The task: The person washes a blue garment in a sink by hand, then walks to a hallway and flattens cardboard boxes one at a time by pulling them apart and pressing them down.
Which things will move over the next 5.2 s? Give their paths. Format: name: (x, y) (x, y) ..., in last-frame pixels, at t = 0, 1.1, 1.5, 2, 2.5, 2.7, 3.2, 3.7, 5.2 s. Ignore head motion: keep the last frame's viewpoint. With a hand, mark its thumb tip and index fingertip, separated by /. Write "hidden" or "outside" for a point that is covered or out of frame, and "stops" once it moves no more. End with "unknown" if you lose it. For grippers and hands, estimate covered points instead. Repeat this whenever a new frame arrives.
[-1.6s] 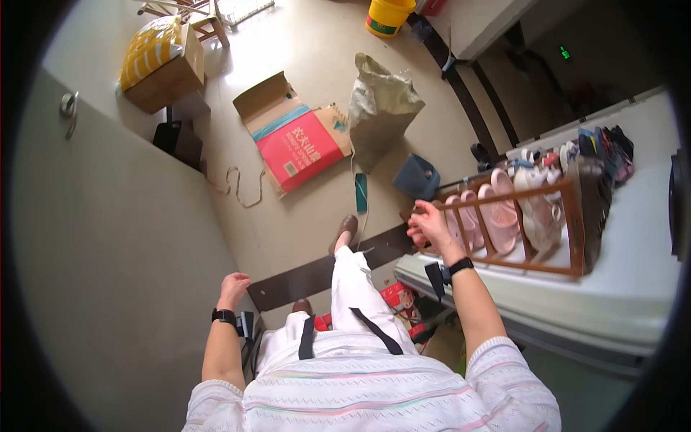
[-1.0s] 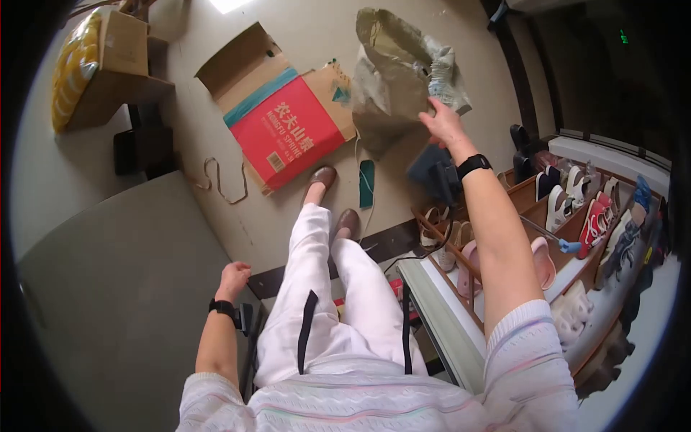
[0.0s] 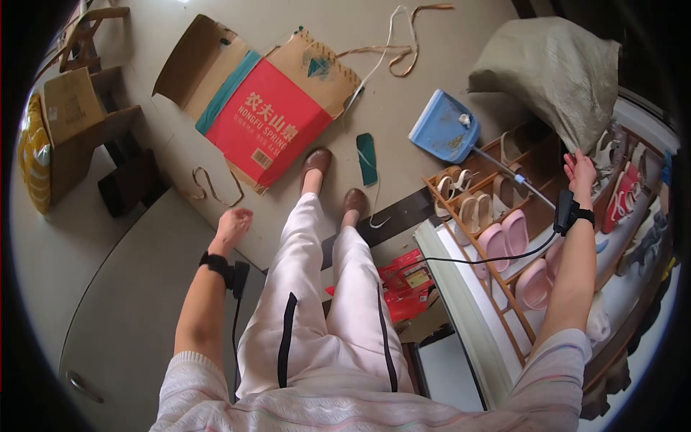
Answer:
gray-green woven sack: (553, 76) (528, 105) stops
red and teal Nongfu Spring carton: (255, 110) (256, 126) (271, 124) (261, 132) (292, 157) (291, 154) (295, 195) (293, 198) (294, 207)
left hand: (248, 218)/(251, 217) (259, 175)/(256, 183) (252, 187)/(252, 184) (242, 193)/(243, 192) (265, 204)/(263, 201) (263, 210)/(261, 207) (244, 229)/(241, 227) (258, 235)/(259, 230) (316, 256)/(317, 230)
right hand: (578, 147)/(577, 149) (397, 159)/(400, 160) (378, 152)/(381, 153) (291, 131)/(292, 125) (343, 168)/(348, 164) (348, 172)/(348, 167) (358, 186)/(358, 178) (354, 208)/(349, 193) (343, 226)/(332, 217)

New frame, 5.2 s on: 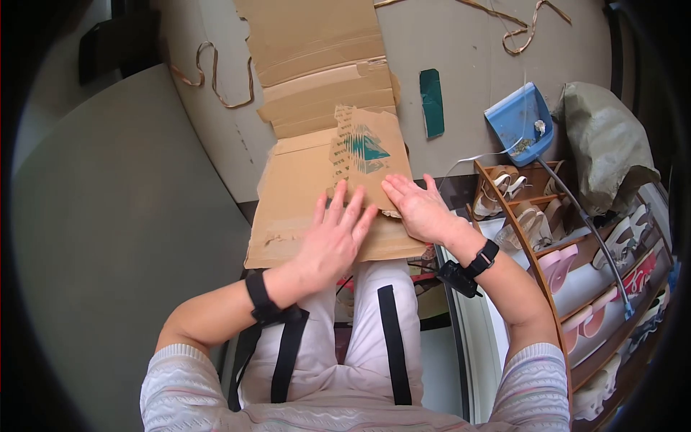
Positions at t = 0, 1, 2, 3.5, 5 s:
red and teal Nongfu Spring carton: (329, 146) (331, 108) (318, 85) (323, 105) (332, 100)
left hand: (350, 248)/(372, 206) (340, 218)/(347, 210) (290, 82)/(295, 49) (291, 124)/(295, 90) (315, 139)/(320, 107)
right hand: (406, 205)/(389, 183) (427, 229)/(402, 179) (381, 69)/(381, 66) (364, 76)/(370, 73) (384, 178)/(380, 166)

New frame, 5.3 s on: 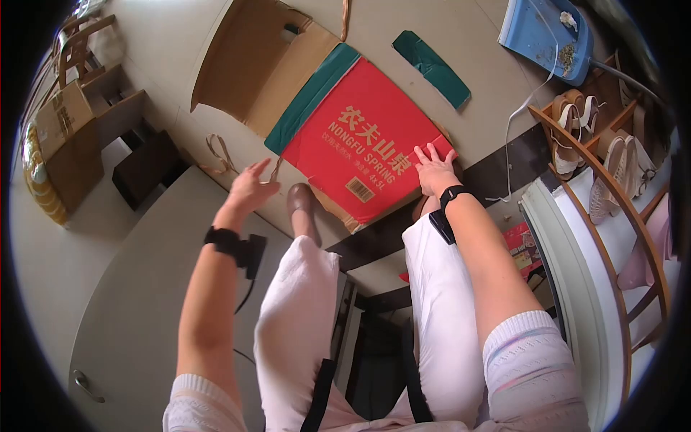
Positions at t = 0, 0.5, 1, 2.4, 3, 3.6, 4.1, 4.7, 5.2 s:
red and yellow congee carton: (520, 248) (520, 248) (520, 248) (520, 248) (520, 248) (520, 248) (520, 248) (499, 309) (504, 341)
left hand: (277, 186)/(269, 157) (255, 176)/(255, 151) (214, 177)/(216, 151) (265, 23)/(278, 15) (286, 77)/(300, 66) (298, 56)/(323, 40) (361, 192)/(367, 178) (360, 190)/(364, 178) (475, 222)/(440, 208)
right hand: (430, 184)/(422, 170) (426, 204)/(430, 187) (436, 252)/(440, 238) (390, 239)/(392, 233) (387, 244)/(391, 236) (358, 319)/(358, 310) (420, 275)/(434, 281) (435, 309)/(443, 307) (386, 370)/(396, 361)

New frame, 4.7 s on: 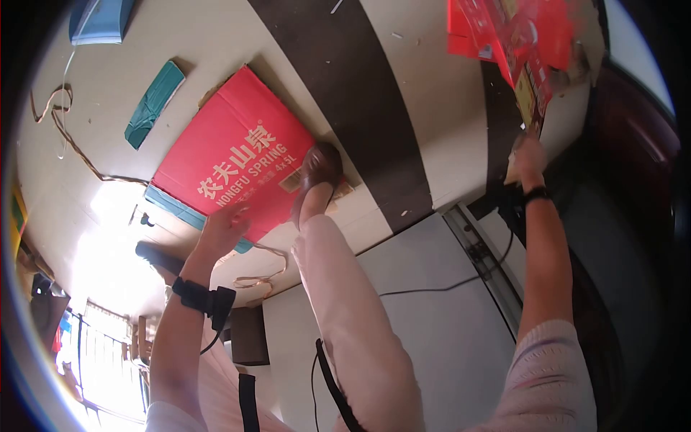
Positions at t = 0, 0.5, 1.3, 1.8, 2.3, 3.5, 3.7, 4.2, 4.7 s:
red and yellow congee carton: (516, 59) (404, 165) (129, 275) (170, 236) (171, 222) (200, 201) (193, 206) (200, 207) (208, 201)
left hand: (246, 221)/(244, 205) (144, 186)/(214, 169) (155, 312)/(153, 298) (177, 284)/(164, 284) (182, 231)/(173, 198) (190, 222)/(178, 193) (188, 229)/(181, 200) (189, 224)/(179, 192) (183, 228)/(177, 195)
right hand: (524, 137)/(529, 124) (525, 308)/(525, 287) (266, 286)/(247, 272) (259, 245)/(256, 239) (265, 240)/(268, 241) (291, 185)/(282, 154) (284, 196)/(281, 163) (279, 197)/(258, 160) (284, 184)/(264, 156)

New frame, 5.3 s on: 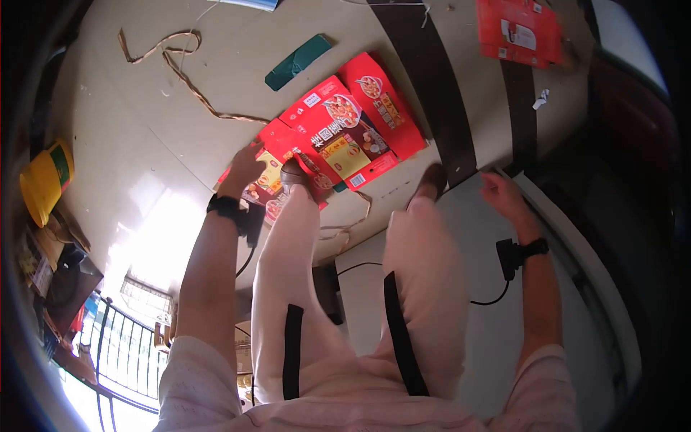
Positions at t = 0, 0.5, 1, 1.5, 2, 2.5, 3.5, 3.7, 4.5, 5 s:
red carton with white picture panel: (519, 30) (519, 30) (519, 30) (519, 30) (519, 30) (519, 30) (519, 30) (511, 45) (598, 60) (609, 67)
left hand: (262, 165)/(261, 144) (254, 210)/(249, 189) (331, 132)/(327, 110) (303, 177)/(297, 156) (329, 134)/(324, 114) (345, 148)/(337, 127) (503, 56)/(487, 48) (485, 43)/(475, 40) (601, 73)/(593, 69) (622, 102)/(615, 97)
right hand: (484, 192)/(484, 178) (470, 179)/(468, 170) (505, 164)/(502, 156) (488, 193)/(484, 186) (489, 182)/(485, 175) (518, 167)/(513, 159) (552, 163)/(550, 159) (550, 158)/(549, 154) (590, 125)/(586, 124) (621, 94)/(619, 94)

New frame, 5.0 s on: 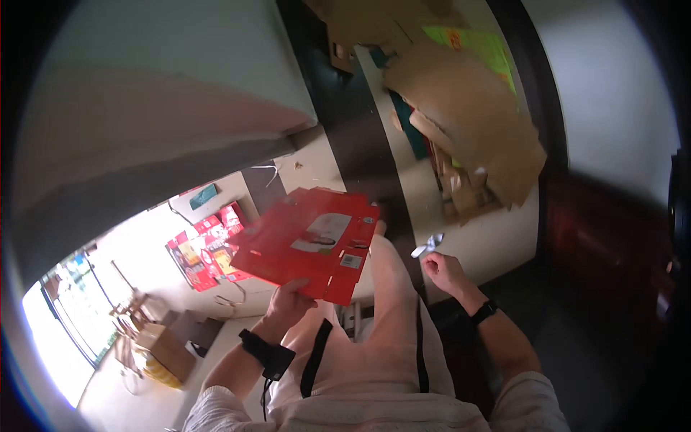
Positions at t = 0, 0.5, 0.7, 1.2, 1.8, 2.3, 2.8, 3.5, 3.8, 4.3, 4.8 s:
red carton with white picture panel: (311, 240) (252, 305) (223, 327) (184, 312) (204, 280) (211, 260) stops
brown cardboard with handle cutout: (373, 24) (373, 24) (373, 24) (373, 24) (373, 24) (373, 24) (373, 24) (373, 24) (373, 24) (370, 10) outside
left hand: (307, 282)/(314, 275) (251, 324)/(255, 312) (222, 346)/(223, 335) (188, 318)/(187, 311) (204, 283)/(204, 276) (213, 262)/(215, 252) (229, 276)/(238, 269) (354, 149)/(351, 148) (349, 52)/(327, 54) (355, 15)/(355, 19) outside
right hand: (426, 262)/(426, 262) (377, 248)/(377, 244) (348, 263)/(348, 258) (296, 260)/(300, 257) (285, 258)/(289, 257) (282, 256)/(285, 256) (287, 264)/(291, 263) (488, 228)/(485, 225) (503, 205)/(502, 204) (500, 181)/(496, 181) (557, 170)/(555, 163)

